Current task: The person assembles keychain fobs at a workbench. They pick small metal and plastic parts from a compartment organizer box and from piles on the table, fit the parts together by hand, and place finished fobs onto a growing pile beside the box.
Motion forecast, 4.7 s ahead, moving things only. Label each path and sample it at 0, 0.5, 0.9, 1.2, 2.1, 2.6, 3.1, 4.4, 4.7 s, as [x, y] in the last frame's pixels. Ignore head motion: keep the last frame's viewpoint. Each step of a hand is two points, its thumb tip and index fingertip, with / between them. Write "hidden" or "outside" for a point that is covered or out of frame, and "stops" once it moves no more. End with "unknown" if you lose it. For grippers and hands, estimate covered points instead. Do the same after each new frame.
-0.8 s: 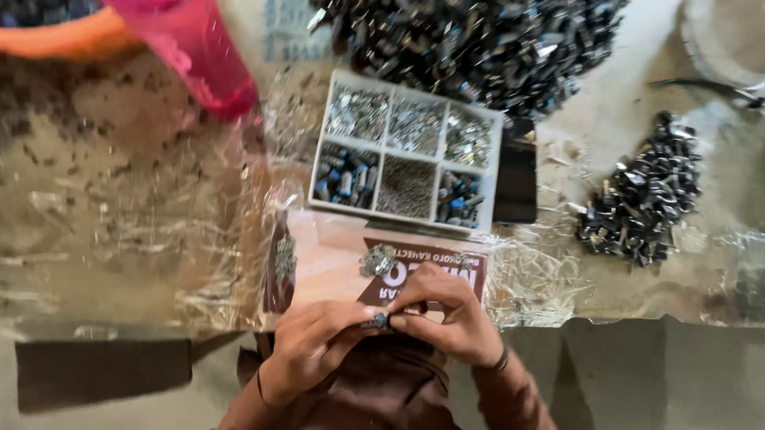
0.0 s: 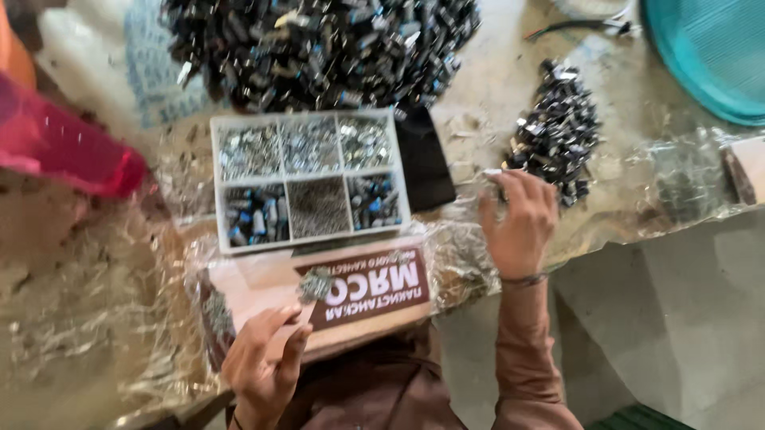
black-headed keys on a ring: hidden [519, 154] [538, 241] [507, 239] [484, 228] stops
gray lock cylinder with blue band: hidden hidden hidden hidden hidden [437, 242] [343, 176] [309, 153] [307, 153]
left hand: [305, 325]/[286, 311] [316, 299]/[297, 291] [380, 297]/[356, 274] [383, 276]/[351, 252] [427, 203]/[422, 194] [434, 260]/[445, 221] [348, 191]/[343, 154] [314, 170]/[300, 131] [314, 168]/[299, 131]
right hand: [481, 192]/[494, 177] [519, 146]/[528, 135] [562, 221]/[552, 222] [497, 233]/[507, 227] [538, 235]/[542, 223] [441, 255]/[431, 236] [382, 178]/[382, 160] [324, 150]/[327, 138] [326, 165]/[324, 154]

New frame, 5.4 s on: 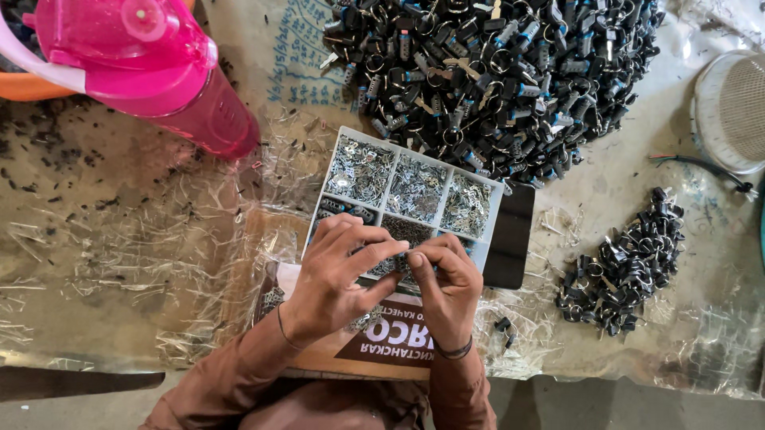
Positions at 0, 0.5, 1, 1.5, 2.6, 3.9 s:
right hand: [412, 256]/[410, 256] [409, 241]/[409, 232] [405, 238]/[408, 234] [421, 248]/[425, 251] [411, 254]/[410, 251] [399, 247]/[407, 238]

